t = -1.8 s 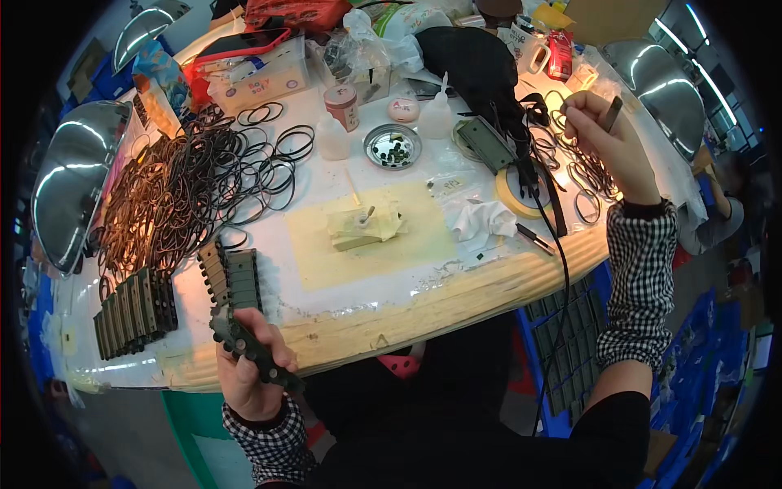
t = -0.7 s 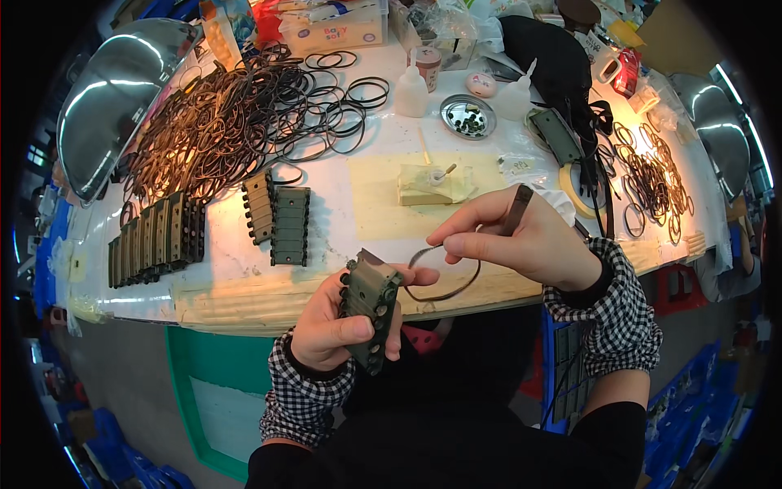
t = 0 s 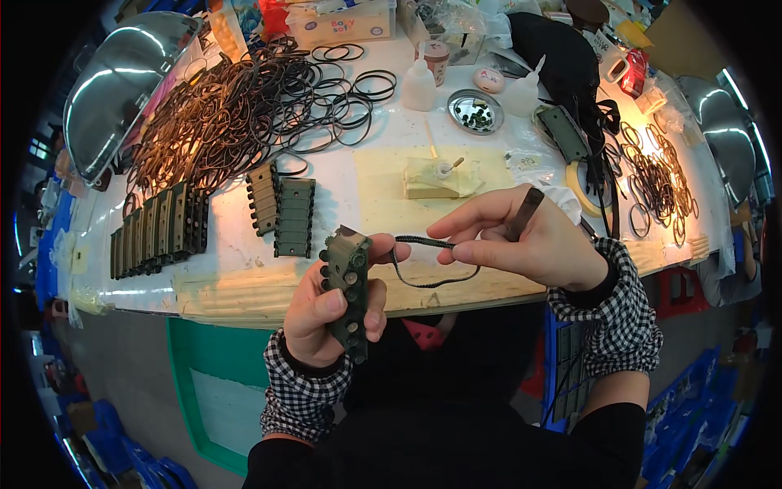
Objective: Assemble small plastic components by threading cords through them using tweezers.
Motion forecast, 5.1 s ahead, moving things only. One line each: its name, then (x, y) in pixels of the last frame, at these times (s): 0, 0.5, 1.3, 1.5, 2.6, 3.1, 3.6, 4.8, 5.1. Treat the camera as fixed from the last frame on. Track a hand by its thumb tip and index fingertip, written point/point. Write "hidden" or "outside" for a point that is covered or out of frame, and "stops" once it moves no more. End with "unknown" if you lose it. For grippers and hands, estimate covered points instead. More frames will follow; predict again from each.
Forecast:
green toy tank chassis: (347, 293) (350, 297) (378, 259) (375, 261) (369, 254) (373, 258) (372, 253) (375, 266) (378, 269)
metal tweezers: (520, 220) (521, 218) (468, 219) (468, 215) (447, 215) (448, 207) (448, 250) (462, 310) (459, 321)
black rubber track loop: (435, 262) (437, 261) (394, 257) (398, 261) (361, 242) (368, 246) (369, 240) (368, 261) (369, 264)
left hand: (333, 296)/(385, 236) (342, 306)/(387, 243) (364, 249)/(382, 224) (361, 251)/(377, 225) (349, 241)/(365, 220) (356, 245)/(371, 223) (354, 244)/(365, 218) (360, 262)/(378, 228) (360, 262)/(383, 231)
right hand: (461, 259)/(437, 233) (457, 249)/(445, 237) (400, 229)/(400, 224) (403, 225)/(400, 220) (388, 225)/(386, 223) (392, 232)/(391, 232) (399, 230)/(395, 217) (407, 272)/(396, 247) (409, 269)/(398, 248)

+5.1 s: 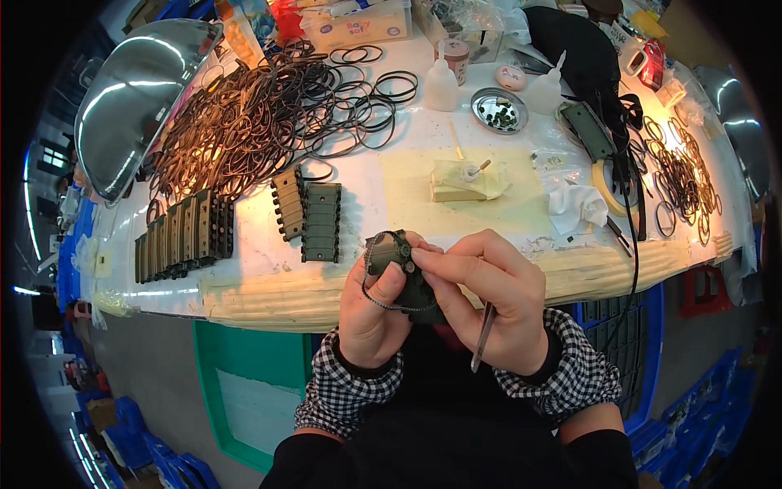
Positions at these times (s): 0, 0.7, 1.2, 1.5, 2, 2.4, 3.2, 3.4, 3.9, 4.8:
green toy tank chassis: (406, 275) (400, 273) (399, 269) (396, 273) (391, 272) (392, 272) (392, 279) (394, 281) (397, 291) (385, 277)
metal tweezers: (486, 328) (496, 316) (490, 314) (465, 344) (456, 348) (453, 349) (446, 360) (441, 363) (467, 368) (447, 347)
black rubber track loop: (397, 270) (424, 266) (424, 263) (421, 273) (414, 275) (412, 277) (405, 285) (403, 285) (402, 302) (412, 300)
left hand: (388, 269)/(410, 237) (421, 270)/(412, 248) (416, 277)/(417, 244) (409, 282)/(422, 255) (402, 280)/(414, 259) (398, 278)/(413, 259) (387, 278)/(409, 268) (386, 276)/(408, 269) (369, 271)/(394, 271) (396, 283)/(404, 273)
right hand: (437, 275)/(426, 254) (428, 293)/(445, 289) (436, 298)/(451, 300) (425, 309)/(440, 308) (419, 310)/(431, 308) (418, 307)/(428, 307) (407, 316)/(425, 312) (401, 319)/(424, 312) (419, 329)/(435, 315) (431, 289)/(433, 278)

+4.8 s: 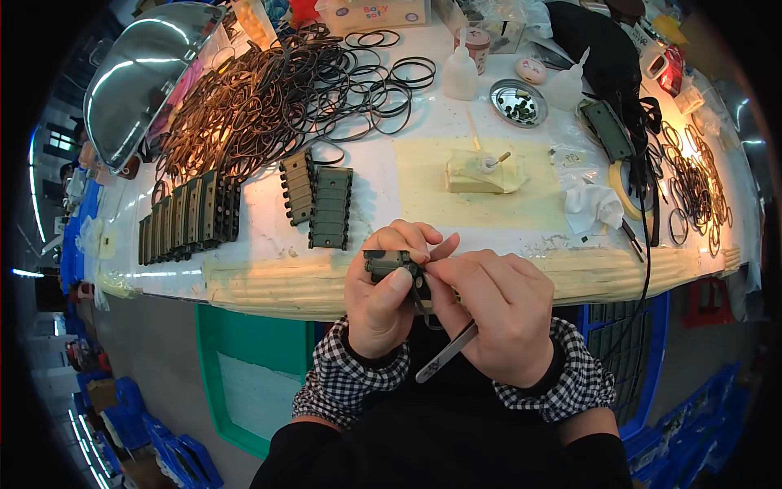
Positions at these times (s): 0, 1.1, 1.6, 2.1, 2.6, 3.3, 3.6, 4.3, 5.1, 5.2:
green toy tank chassis: (396, 268) (404, 265) (403, 259) (407, 260) (409, 262) (401, 262) (403, 262) (401, 251) (411, 256) (412, 258)
metal tweezers: (457, 344) (494, 362) (494, 335) (485, 354) (486, 354) (490, 349) (484, 346) (488, 328) (512, 289) (513, 287)
black rubber track loop: (423, 293) (410, 269) (412, 258) (418, 261) (422, 262) (408, 262) (412, 261) (418, 245) (438, 245) (440, 247)
left hand: (408, 275)/(415, 265) (362, 234)/(387, 234) (364, 218)/(388, 217) (372, 221)/(392, 215) (375, 221)/(395, 219) (360, 217)/(380, 211) (363, 219)/(384, 215) (380, 222)/(399, 214) (434, 263)/(430, 242) (434, 263)/(430, 242)
right hand: (443, 283)/(447, 271) (442, 329)/(440, 315) (450, 306)/(454, 294) (464, 313)/(463, 298) (470, 311)/(469, 299) (437, 315)/(448, 295) (438, 311)/(451, 288) (442, 292)/(453, 270) (449, 260)/(455, 254) (451, 260)/(455, 256)

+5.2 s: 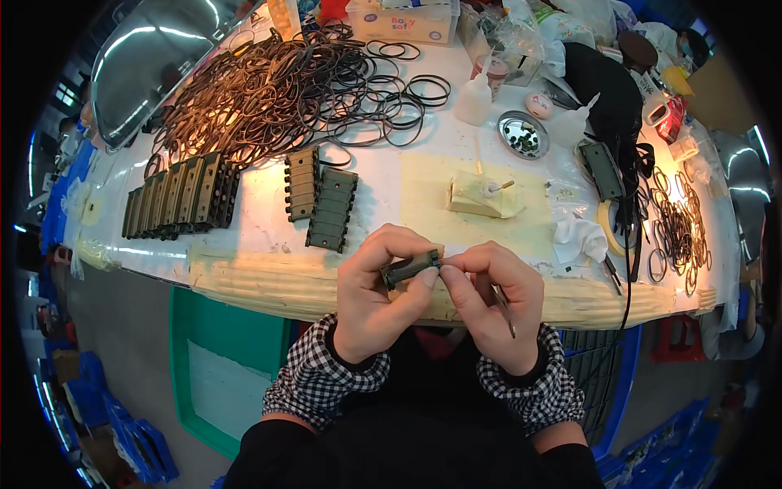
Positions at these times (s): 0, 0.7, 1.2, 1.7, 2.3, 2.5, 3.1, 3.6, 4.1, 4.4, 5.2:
green toy tank chassis: (409, 268) (403, 262) (407, 263) (425, 278) (430, 275) (430, 273) (427, 273) (428, 272) (432, 272) (429, 272) (434, 280)
metal tweezers: (502, 306) (500, 307) (501, 304) (561, 239) (581, 266) (530, 291) (504, 288) (508, 287) (497, 316) (540, 318) (580, 247)
black rubber track loop: (437, 260) (431, 259) (434, 261) (429, 278) (434, 275) (435, 273) (432, 273) (433, 272) (437, 272) (434, 272) (438, 280)
thin glue applicator needle: (503, 186) (503, 186) (503, 186) (503, 186) (503, 186) (503, 186) (503, 186) (503, 186) (503, 186) (503, 186) (525, 217)
left hand: (430, 275)/(429, 255) (428, 273)/(418, 258) (428, 275)/(418, 268) (399, 236)/(418, 243) (408, 244)/(424, 249) (400, 249)/(420, 251) (395, 247)/(416, 254) (398, 250)/(413, 254) (408, 251)/(420, 253) (397, 240)/(419, 247) (406, 247)/(430, 253)
right hand: (446, 275)/(451, 271) (441, 272)/(445, 268) (444, 275)/(449, 268) (533, 195)/(543, 178) (625, 251)/(544, 192) (529, 302)/(490, 255) (460, 286)/(463, 255) (464, 273)/(465, 256) (462, 282)/(463, 270) (502, 298)/(504, 280) (534, 218)/(541, 208)

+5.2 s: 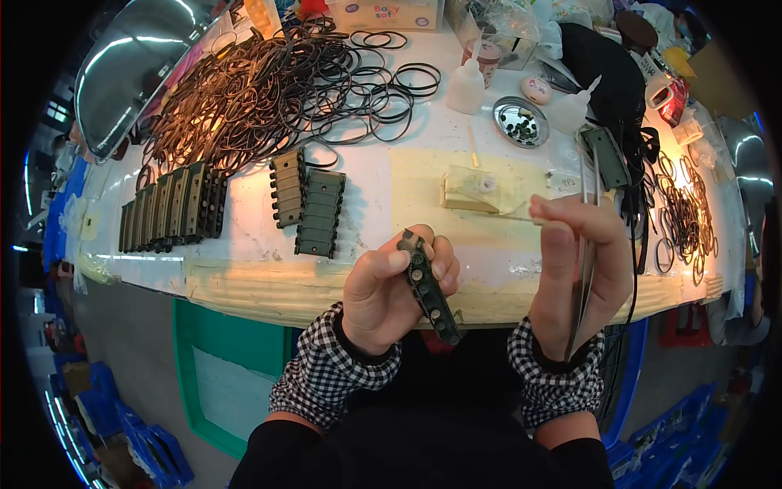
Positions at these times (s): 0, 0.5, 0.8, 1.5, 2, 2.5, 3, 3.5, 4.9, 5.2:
green toy tank chassis: (429, 287) (430, 289) (429, 290) (428, 290) (428, 290) (428, 290) (425, 255) (428, 255) (296, 266) (253, 252)
metal tweezers: (586, 251) (519, 250) (523, 249) (542, 256) (522, 253) (528, 254) (565, 246) (537, 253) (542, 229) (348, 211)
black rubber track loop: (433, 287) (434, 289) (433, 289) (432, 290) (432, 290) (432, 290) (452, 250) (453, 251) (325, 256) (272, 236)
thin glue applicator needle: (525, 219) (460, 238) (463, 238) (470, 247) (459, 242) (466, 246) (496, 239) (477, 247) (504, 184) (504, 184)
left hand: (397, 254)/(423, 257) (398, 253)/(425, 258) (397, 255)/(425, 260) (397, 254)/(414, 264) (396, 254)/(418, 257) (393, 255)/(421, 260) (439, 266)/(432, 242) (447, 262)/(436, 242) (333, 270)/(302, 242) (283, 250)/(254, 234)
right hand: (535, 218)/(543, 207) (483, 226)/(479, 225) (492, 221)/(485, 222) (501, 231)/(502, 223) (483, 228)/(479, 226) (502, 227)/(492, 230) (528, 222)/(531, 222) (482, 238)/(494, 232) (490, 221)/(502, 137) (329, 144)/(294, 118)

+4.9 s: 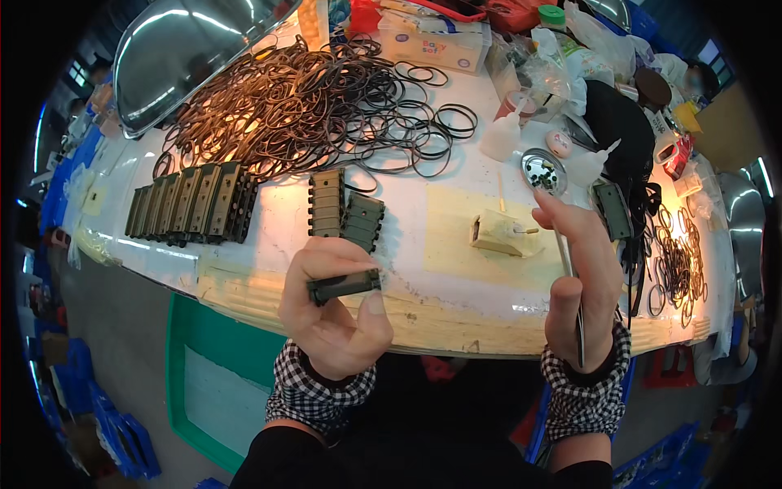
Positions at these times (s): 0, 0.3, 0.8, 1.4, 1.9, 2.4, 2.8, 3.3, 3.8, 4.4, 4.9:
green toy tank chassis: (345, 286) (293, 265) (295, 287) (287, 281) (375, 322) (408, 352) (404, 352) (408, 331) (420, 330) stops
metal tweezers: (571, 275) (401, 241) (266, 139) (316, 153) (549, 274) (552, 279) (540, 282) (516, 298) (566, 302) (564, 310) (562, 307)
black rubber track loop: (375, 280) (316, 253) (316, 272) (309, 266) (379, 326) (411, 352) (407, 352) (427, 340) (424, 330) stops
black rubber track loop: hidden hidden hidden hidden (463, 268) (472, 280) (467, 283) (448, 276) (508, 260) stops
left hand: (379, 294)/(354, 264) (324, 267)/(297, 248) (331, 277)/(299, 259) (320, 274)/(289, 256) (343, 305)/(364, 286) (369, 321)/(401, 300) (357, 328)/(425, 285) (420, 349)/(441, 289) (393, 292)/(420, 284) stops
right hand: (531, 265)/(546, 196) (389, 175)/(359, 143) (271, 116)/(276, 112) (319, 122)/(311, 117) (484, 262)/(498, 245) (490, 280)/(485, 260) (489, 268)/(485, 252) (461, 276)/(451, 272) (513, 267)/(504, 253) (511, 279)/(506, 267) (511, 278)/(504, 268)

